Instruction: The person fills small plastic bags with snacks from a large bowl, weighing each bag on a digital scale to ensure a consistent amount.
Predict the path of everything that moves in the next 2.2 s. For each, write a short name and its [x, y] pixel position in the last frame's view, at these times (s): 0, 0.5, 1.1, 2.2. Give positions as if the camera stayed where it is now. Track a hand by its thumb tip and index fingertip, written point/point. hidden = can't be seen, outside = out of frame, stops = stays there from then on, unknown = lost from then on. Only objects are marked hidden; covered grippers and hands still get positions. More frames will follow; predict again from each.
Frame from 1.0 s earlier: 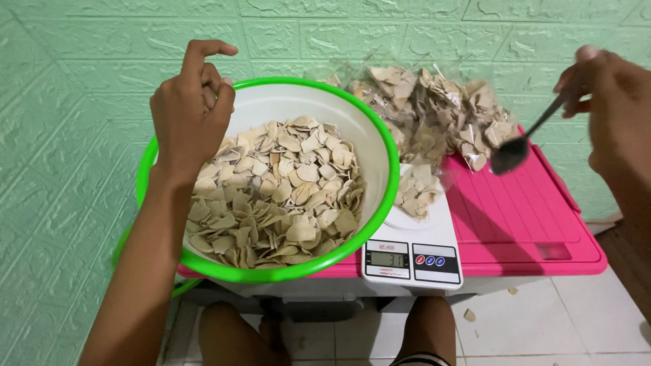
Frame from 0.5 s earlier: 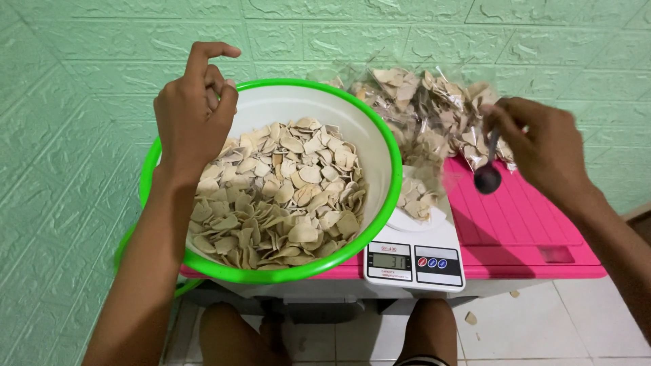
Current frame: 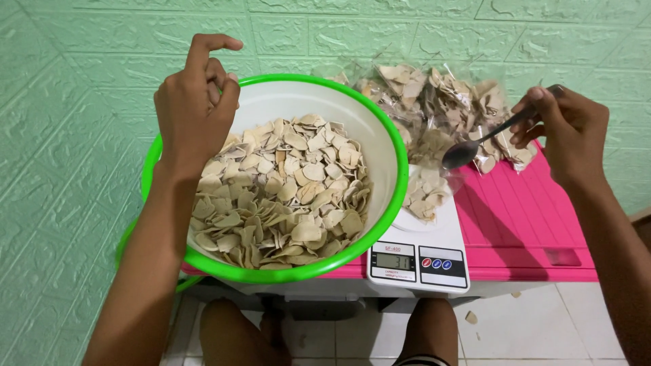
dark metal spoon: [495, 131] [483, 140] [482, 138] [467, 139]
right hand: [531, 90]/[514, 109] [524, 106]/[508, 123] [513, 88]/[503, 118] [504, 98]/[486, 122]

